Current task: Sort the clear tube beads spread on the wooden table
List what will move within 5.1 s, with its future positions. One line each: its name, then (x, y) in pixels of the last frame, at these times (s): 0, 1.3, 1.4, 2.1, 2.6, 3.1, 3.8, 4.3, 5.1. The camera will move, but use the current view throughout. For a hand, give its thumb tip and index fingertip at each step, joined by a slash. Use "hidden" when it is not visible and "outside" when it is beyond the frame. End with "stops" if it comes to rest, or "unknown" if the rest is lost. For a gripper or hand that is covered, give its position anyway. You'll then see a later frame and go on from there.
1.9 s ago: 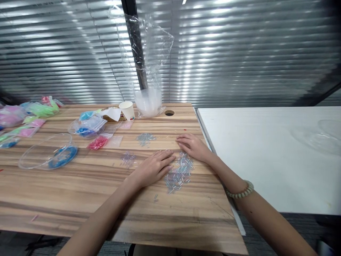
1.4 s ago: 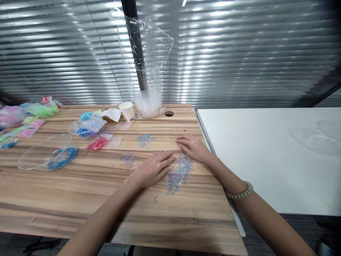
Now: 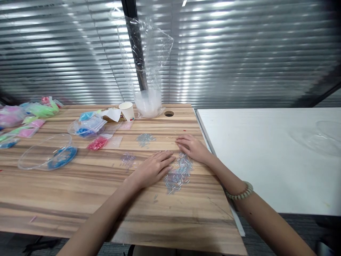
left hand: (170, 168)/(176, 159) (171, 169)/(176, 160) (171, 168)/(176, 159) (171, 169)/(176, 160) (171, 169)/(177, 160) (171, 169)/(177, 160) (168, 168)/(173, 164) (166, 165)/(171, 163) (165, 160)/(169, 157)
right hand: (180, 145)/(174, 143) (179, 145)/(174, 144) (179, 146)/(174, 144) (180, 145)/(173, 143) (179, 146)/(174, 143) (179, 145)/(174, 143) (180, 147)/(175, 145) (180, 161)/(177, 162) (176, 166)/(169, 161)

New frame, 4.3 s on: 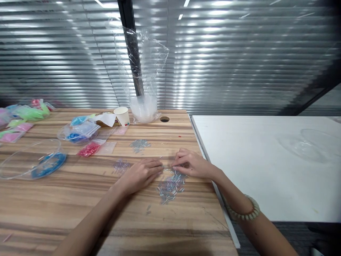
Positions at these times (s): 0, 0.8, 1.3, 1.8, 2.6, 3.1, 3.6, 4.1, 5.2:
clear tube bead: (168, 167) (162, 167) (159, 166) (155, 164) (160, 166) (157, 166) (152, 161) (146, 155) hidden
left hand: (160, 173)/(166, 170) (159, 167)/(164, 164) (157, 165)/(159, 166) (152, 164)/(157, 165) (160, 166)/(163, 165) (155, 164)/(158, 168) (150, 160)/(155, 163) (141, 158)/(149, 158) (149, 162)/(153, 162)
right hand: (174, 169)/(171, 170) (170, 173)/(163, 169) (171, 174)/(168, 176) (168, 175)/(161, 171) (170, 163)/(168, 167) (175, 157)/(173, 166) (173, 159)/(173, 168) (171, 161)/(172, 169) (186, 147)/(191, 159)

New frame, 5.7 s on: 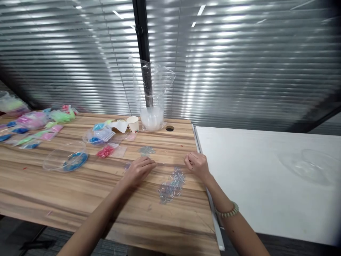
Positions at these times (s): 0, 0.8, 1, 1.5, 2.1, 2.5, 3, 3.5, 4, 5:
left hand: (153, 167)/(157, 167) (160, 178)/(167, 169) (161, 183)/(169, 170) (155, 203)/(166, 170) (154, 207)/(162, 174) (156, 185)/(167, 177) (161, 180)/(166, 184) (163, 181)/(166, 184) (161, 176)/(161, 175) (148, 185)/(151, 190)
right hand: (188, 156)/(190, 165) (190, 157)/(198, 162) (194, 156)/(203, 159) (190, 163)/(186, 162) (189, 159)/(187, 160) (186, 158)/(183, 161) (180, 165)/(177, 166) (181, 164)/(178, 165) (180, 163)/(175, 162) (177, 164)/(173, 163)

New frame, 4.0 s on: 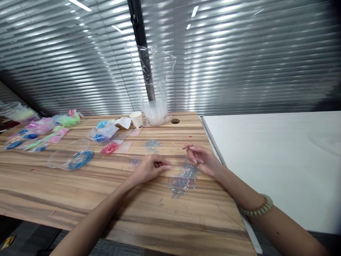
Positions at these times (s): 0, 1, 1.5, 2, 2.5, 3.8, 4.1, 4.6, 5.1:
left hand: (170, 167)/(170, 167) (156, 177)/(160, 183) (169, 153)/(174, 149) (178, 149)/(182, 149) (148, 172)/(151, 177) (174, 210)/(181, 185) (171, 209)/(175, 183) (149, 201)/(139, 175) (135, 205)/(125, 179)
right hand: (191, 149)/(185, 149) (187, 151)/(182, 151) (192, 142)/(187, 144) (197, 138)/(191, 140) (192, 144)/(188, 146) (188, 197)/(180, 199) (193, 203)/(184, 192) (185, 226)/(171, 211) (185, 234)/(172, 217)

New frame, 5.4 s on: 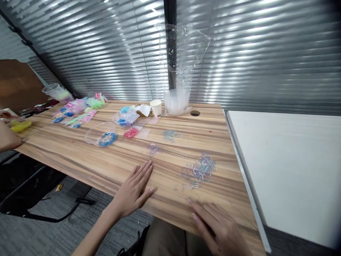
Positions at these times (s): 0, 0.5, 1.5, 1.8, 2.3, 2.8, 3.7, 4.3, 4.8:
left hand: (153, 190)/(155, 167) (156, 173)/(157, 152) (160, 190)/(156, 162) (153, 207)/(157, 183) (165, 202)/(171, 179) (166, 203)/(171, 180) (165, 202)/(169, 179) (166, 203)/(170, 180) (166, 202)/(168, 175)
right hand: (198, 217)/(187, 203) (198, 217)/(189, 208) (197, 216)/(186, 208) (188, 212)/(177, 193) (179, 193)/(166, 176) (176, 176)/(167, 161) (173, 140)/(172, 143) (172, 140)/(174, 143) (158, 150)/(155, 152)

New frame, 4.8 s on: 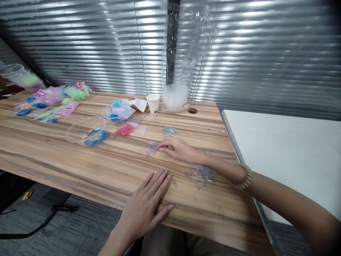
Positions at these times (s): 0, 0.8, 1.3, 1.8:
left hand: (172, 207)/(173, 177) (163, 203)/(168, 181) (171, 202)/(176, 177) (173, 191)/(178, 168)
right hand: (160, 149)/(156, 151) (186, 181)/(168, 182) (185, 172)/(171, 168) (191, 176)/(176, 175)

